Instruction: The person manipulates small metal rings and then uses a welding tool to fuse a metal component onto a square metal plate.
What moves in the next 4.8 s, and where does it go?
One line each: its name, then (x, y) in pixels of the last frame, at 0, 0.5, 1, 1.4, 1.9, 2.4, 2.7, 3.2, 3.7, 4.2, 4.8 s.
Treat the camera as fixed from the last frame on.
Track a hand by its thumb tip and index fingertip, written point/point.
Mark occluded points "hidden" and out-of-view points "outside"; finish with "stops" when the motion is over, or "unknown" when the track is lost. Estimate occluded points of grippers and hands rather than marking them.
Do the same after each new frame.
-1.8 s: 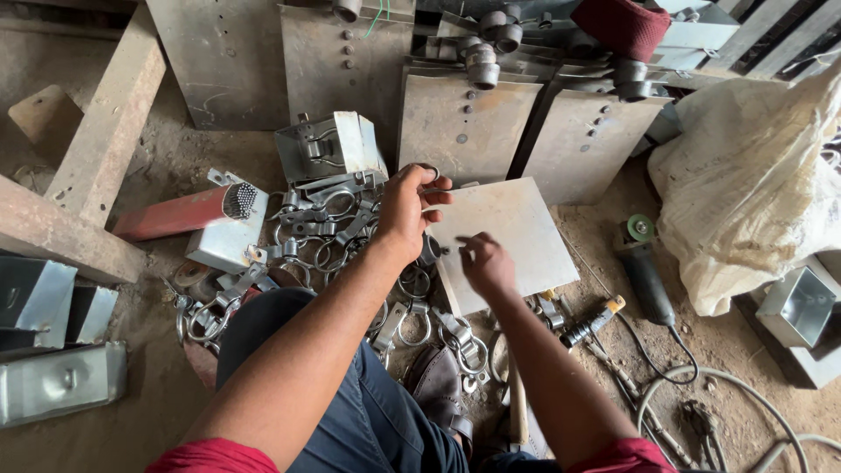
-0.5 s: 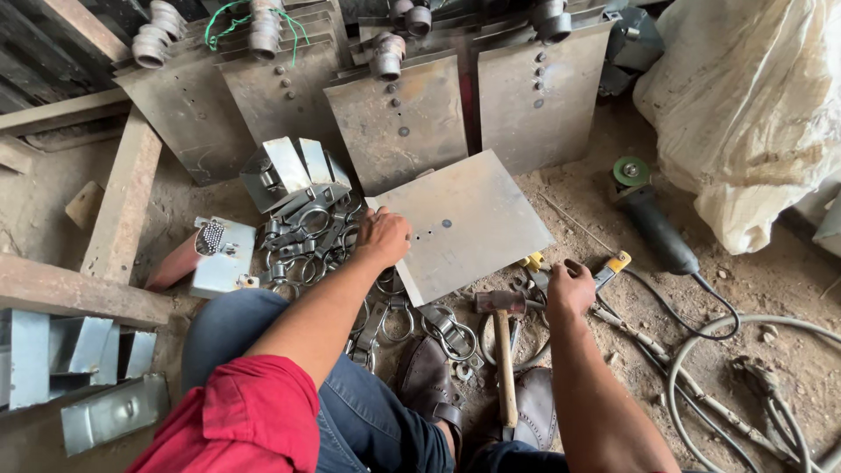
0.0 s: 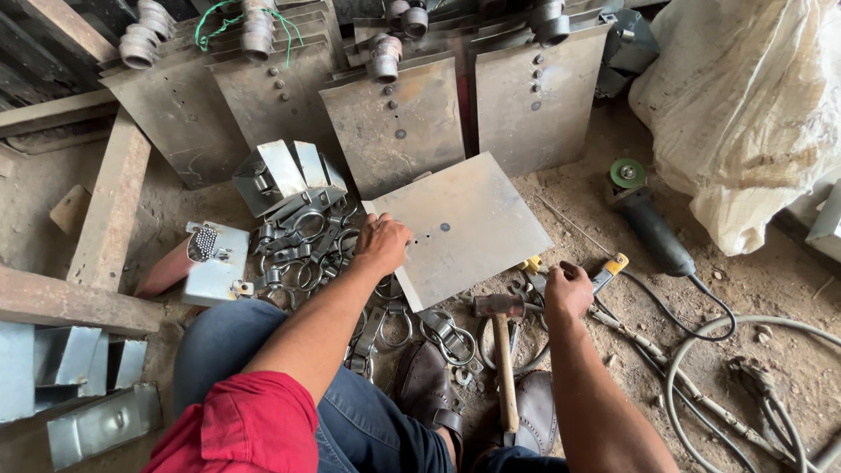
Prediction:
left hand: (395, 243)/(406, 246) (394, 242)/(400, 247) (397, 239)/(401, 244) (407, 214)/(404, 210) (396, 207)/(389, 202) (394, 210)/(392, 205) (394, 210)/(390, 203) (392, 211)/(391, 206) stops
right hand: (555, 268)/(564, 264) (554, 273)/(563, 266) (553, 276)/(563, 268) (539, 249)/(547, 232) (412, 259)/(411, 238) (409, 255)/(410, 234) (413, 254)/(413, 233) (420, 248)/(420, 235) (416, 254)/(411, 237) (416, 255)/(410, 238) (416, 258)/(413, 245)

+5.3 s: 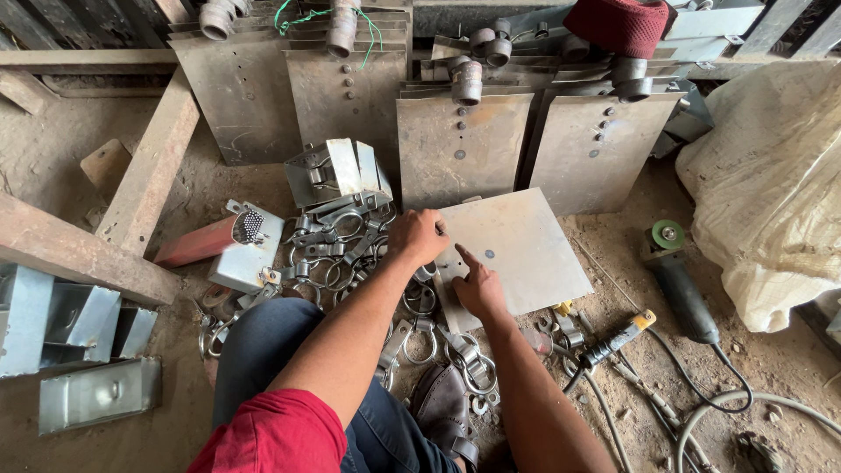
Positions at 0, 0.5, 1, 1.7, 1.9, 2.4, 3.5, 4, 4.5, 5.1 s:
cigarette: hidden hidden hidden hidden hidden hidden (461, 217) outside (544, 405) (627, 344)
left hand: (443, 238)/(443, 231) (443, 238)/(442, 231) (440, 239)/(441, 234) (442, 245)/(443, 237) (443, 250)/(445, 236) (445, 257)/(452, 232) (449, 222)/(449, 213) (418, 268)/(417, 256) (420, 254)/(420, 239) (427, 258)/(428, 245)
right hand: (459, 281)/(457, 249) (456, 279)/(451, 270) (455, 279)/(451, 270) (457, 283)/(453, 264) (456, 283)/(453, 271) (461, 280)/(458, 271) (427, 253)/(443, 263) outside (656, 263)/(661, 264) (629, 359)/(617, 337)

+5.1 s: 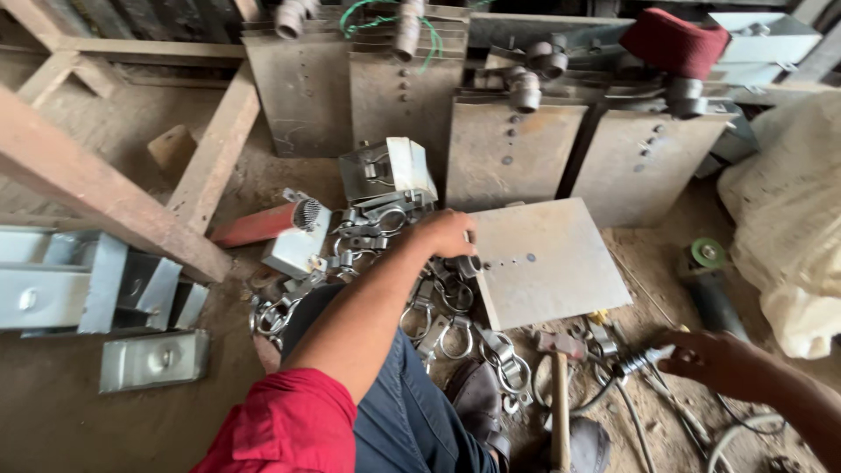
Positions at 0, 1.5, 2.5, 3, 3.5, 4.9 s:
right hand: (663, 367)/(651, 346) (654, 366)/(646, 350) (650, 365)/(642, 348) (647, 372)/(640, 355) (669, 379)/(669, 360) (660, 369)/(655, 354)

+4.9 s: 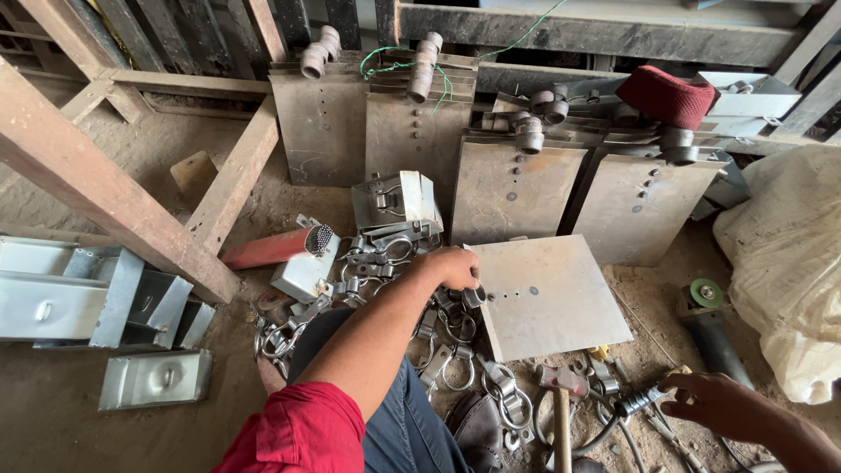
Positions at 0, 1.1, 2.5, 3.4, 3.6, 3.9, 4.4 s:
yellow and black welding electrode holder: (647, 395) (647, 395) (745, 372) (601, 344) (578, 351) (564, 346) (565, 347)
left hand: (473, 288)/(473, 279) (453, 285)/(453, 276) (578, 331)/(572, 322) (579, 370)/(603, 401) (556, 371)/(586, 393) (542, 367)/(577, 388) (544, 370)/(572, 391)
right hand: (666, 406)/(660, 390) (695, 350)/(703, 349) (750, 351)/(752, 350) (575, 374)/(608, 358) (553, 378)/(579, 374) (540, 377)/(570, 368) (545, 380)/(572, 373)

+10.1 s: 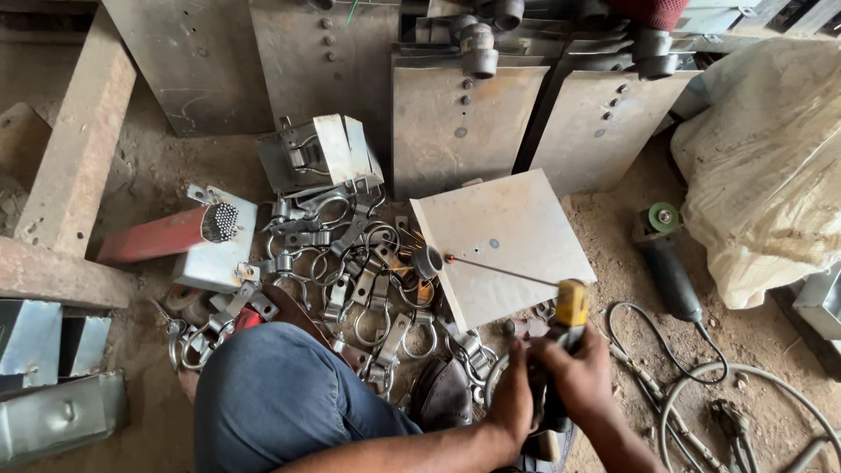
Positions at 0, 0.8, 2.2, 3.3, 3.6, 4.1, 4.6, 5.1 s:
yellow and black welding electrode holder: (568, 323) (539, 334) (550, 334) (551, 332) (543, 331) (541, 330) (552, 331) (532, 344)
right hand: (533, 344)/(551, 335) (515, 357)/(540, 340) (518, 353)/(548, 307) (521, 352)/(548, 317) (518, 352)/(541, 331) (517, 354)/(539, 321) (528, 351)/(546, 337) (534, 345)/(549, 325)

